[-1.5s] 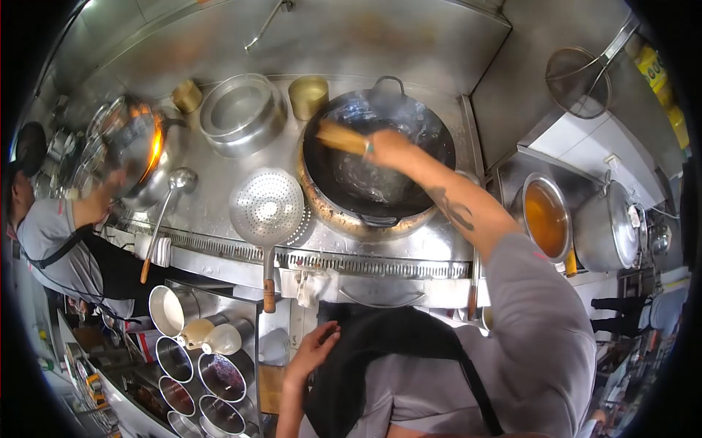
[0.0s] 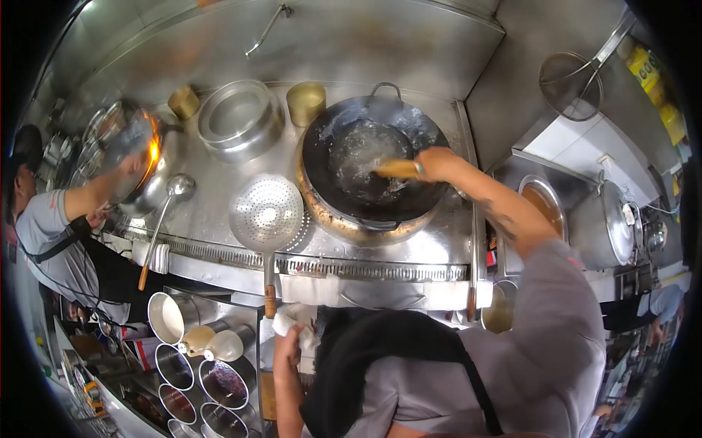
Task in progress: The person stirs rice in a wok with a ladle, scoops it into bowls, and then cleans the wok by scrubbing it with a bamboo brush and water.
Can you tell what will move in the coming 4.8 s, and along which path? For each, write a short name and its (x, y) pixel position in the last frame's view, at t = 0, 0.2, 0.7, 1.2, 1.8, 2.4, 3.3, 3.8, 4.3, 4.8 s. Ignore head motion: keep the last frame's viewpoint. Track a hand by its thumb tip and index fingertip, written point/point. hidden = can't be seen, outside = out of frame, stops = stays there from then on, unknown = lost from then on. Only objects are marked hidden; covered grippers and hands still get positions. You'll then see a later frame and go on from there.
black wok: (376, 160) (376, 160) (376, 160) (376, 160) (376, 160) (376, 160) (376, 160) (380, 162) (366, 183) (383, 174)
bamboo wok brush: (406, 169) (391, 175) (418, 148) (427, 187) (391, 174) (402, 140) (485, 212) (478, 265) (495, 238) (398, 220)
white cloth: (296, 323) (304, 321) (296, 342) (296, 353) (298, 342) (292, 353) (369, 253) (364, 229) (331, 252) (360, 241)
left hand: (300, 325)/(298, 310) (300, 313)/(312, 305) (279, 326)/(306, 322) (280, 340)/(302, 331) (280, 335)/(305, 323) (270, 348)/(295, 329) (345, 231)/(375, 237) (373, 221)/(375, 221) (346, 252)/(342, 247) (378, 241)/(371, 234)
right hand: (421, 177)/(424, 170) (405, 188)/(408, 182) (433, 162)/(436, 154) (446, 195)/(442, 181) (408, 183)/(415, 175) (414, 156)/(416, 147) (479, 250)/(480, 240) (479, 281)/(472, 285) (496, 263)/(485, 258) (406, 247)/(402, 238)

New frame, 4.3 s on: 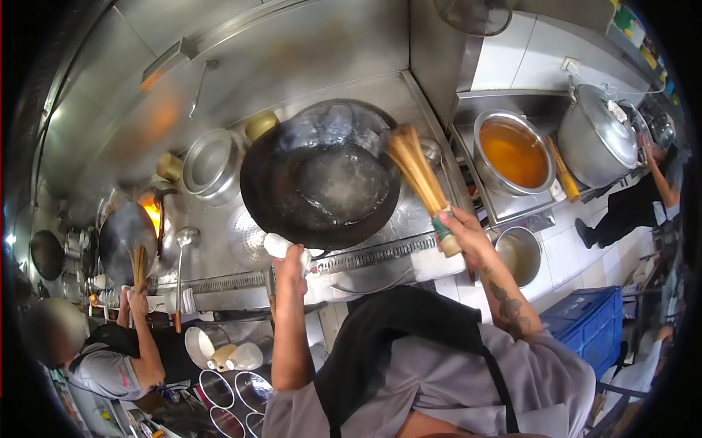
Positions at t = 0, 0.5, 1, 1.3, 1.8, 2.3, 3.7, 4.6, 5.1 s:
black wok: (320, 181) (328, 168) (336, 150) (348, 136) (340, 142) (339, 153) (330, 154) stops
bamboo wok brush: (424, 188) (322, 206) (337, 118) (365, 101) (355, 202) (349, 204) (432, 224) stops
white cloth: (286, 250) (290, 232) (296, 192) (321, 166) (302, 185) (302, 213) (327, 220) (304, 267) (308, 283)
long steel ladle: (448, 195) (448, 195) (448, 195) (448, 195) (448, 195) (448, 195) (461, 181) (527, 203) (496, 189)
left hand: (299, 246)/(297, 243) (309, 228)/(305, 224) (311, 191)/(296, 185) (343, 176)/(307, 159) (321, 187)/(287, 175) (318, 212)/(285, 202) (333, 208)/(337, 209) (303, 261)/(304, 257) (312, 293)/(293, 277)
right hand: (440, 214)/(433, 212) (340, 225)/(341, 219) (339, 124)/(340, 131) (372, 104)/(370, 116) (386, 231)/(379, 209) (379, 232)/(372, 214) (465, 218)/(466, 217) (530, 243)/(527, 239) (517, 237)/(507, 227)

